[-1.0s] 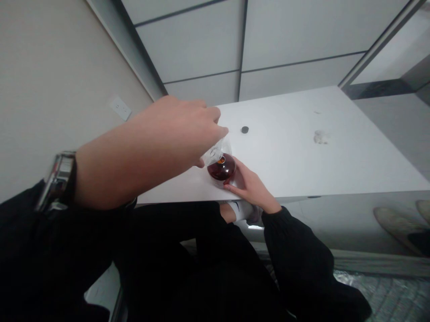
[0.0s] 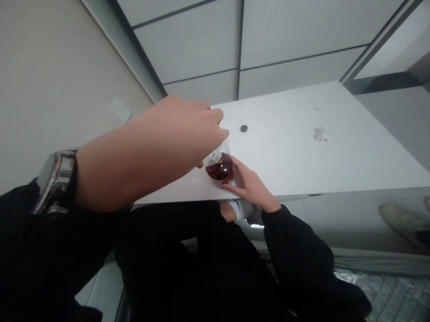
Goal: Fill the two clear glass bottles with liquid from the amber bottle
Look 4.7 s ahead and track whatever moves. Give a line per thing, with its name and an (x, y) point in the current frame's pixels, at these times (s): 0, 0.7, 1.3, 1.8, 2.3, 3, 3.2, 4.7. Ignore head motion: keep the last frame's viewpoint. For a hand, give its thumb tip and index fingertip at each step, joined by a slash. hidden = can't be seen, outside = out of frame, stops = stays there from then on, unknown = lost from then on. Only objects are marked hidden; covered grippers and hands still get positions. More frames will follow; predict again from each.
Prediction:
clear square glass bottle: (214, 152) (215, 156) (215, 158) (214, 159) (216, 152) (215, 154) (217, 155) (222, 160)
left hand: (195, 152)/(205, 153) (202, 153)/(207, 154) (202, 151)/(206, 155) (205, 154)/(206, 158) (214, 158)/(218, 152) (209, 158)/(220, 151) (204, 159)/(218, 153) (210, 150)/(215, 155)

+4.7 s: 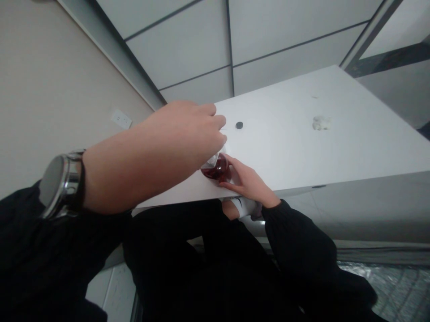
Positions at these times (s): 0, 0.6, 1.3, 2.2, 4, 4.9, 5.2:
amber bottle: (216, 170) (217, 171) (216, 168) (220, 168) (225, 189) (220, 170) (218, 168)
clear square glass bottle: (211, 160) (212, 161) (202, 153) (181, 163) stops
clear square glass bottle: hidden hidden hidden (203, 151) (212, 130) (214, 144) (217, 145)
left hand: (198, 151)/(204, 155) (196, 156)/(201, 158) (199, 161)/(205, 149) (185, 172)/(180, 146) (220, 215)/(203, 177) (210, 188)/(216, 180) (211, 188)/(216, 176)
right hand: (219, 184)/(218, 154) (219, 184)/(218, 154) (219, 184)/(218, 154) (219, 183)/(222, 157) (218, 148)/(220, 123) (238, 166)/(237, 123) (240, 164)/(234, 128)

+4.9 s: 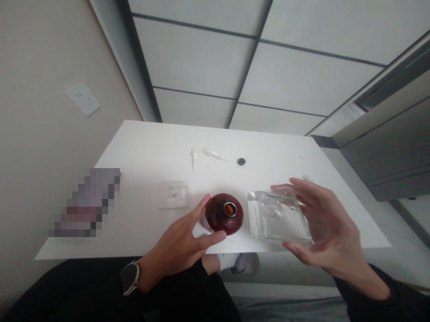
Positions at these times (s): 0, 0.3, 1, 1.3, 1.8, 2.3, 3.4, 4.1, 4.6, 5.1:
clear square glass bottle: (277, 216) (274, 214) (265, 213) (262, 213) (262, 213) (264, 214) (262, 214) (265, 215) (262, 216) (260, 217)
left hand: (203, 237)/(222, 235) (204, 237)/(227, 232) (207, 238)/(229, 232) (206, 238)/(228, 233) (210, 241)/(229, 233) (208, 239)/(229, 233) (209, 244)/(231, 233) (208, 244)/(230, 234) (209, 244)/(231, 234) (208, 241)/(229, 234)
right hand: (277, 238)/(290, 182) (274, 232)/(281, 185) (267, 230)/(267, 187) (266, 231)/(259, 189) (267, 229)/(260, 186) (271, 234)/(261, 185) (272, 238)/(261, 186) (280, 229)/(264, 186) (279, 232)/(262, 185) (279, 230)/(260, 187)

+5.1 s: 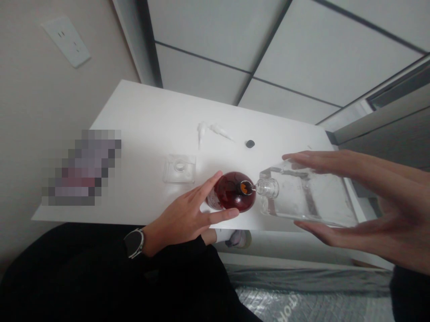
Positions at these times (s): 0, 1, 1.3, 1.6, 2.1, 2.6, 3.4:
clear square glass bottle: (307, 194) (305, 194) (306, 194) (306, 194) (309, 194) (307, 194) (295, 192)
right hand: (302, 211)/(292, 164) (297, 215)/(286, 166) (294, 212)/(283, 166) (297, 216)/(286, 166) (302, 211)/(289, 163) (298, 216)/(285, 165) (294, 217)/(272, 166)

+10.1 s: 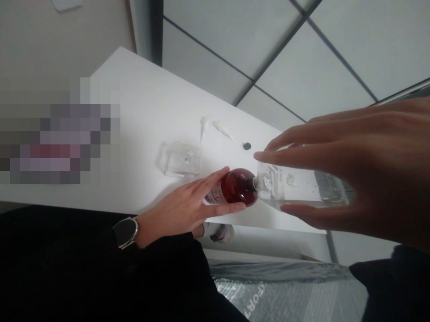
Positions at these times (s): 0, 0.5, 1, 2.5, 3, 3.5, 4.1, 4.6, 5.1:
amber bottle: hidden (234, 186) (229, 187) (217, 183) (217, 183) (217, 183) (221, 189) (259, 205) (251, 207)
clear square glass bottle: (182, 160) (182, 160) (182, 160) (182, 160) (182, 160) (182, 160) (181, 163) (210, 187) (213, 192)
clear square glass bottle: hidden (307, 184) (298, 182) (234, 151) stops

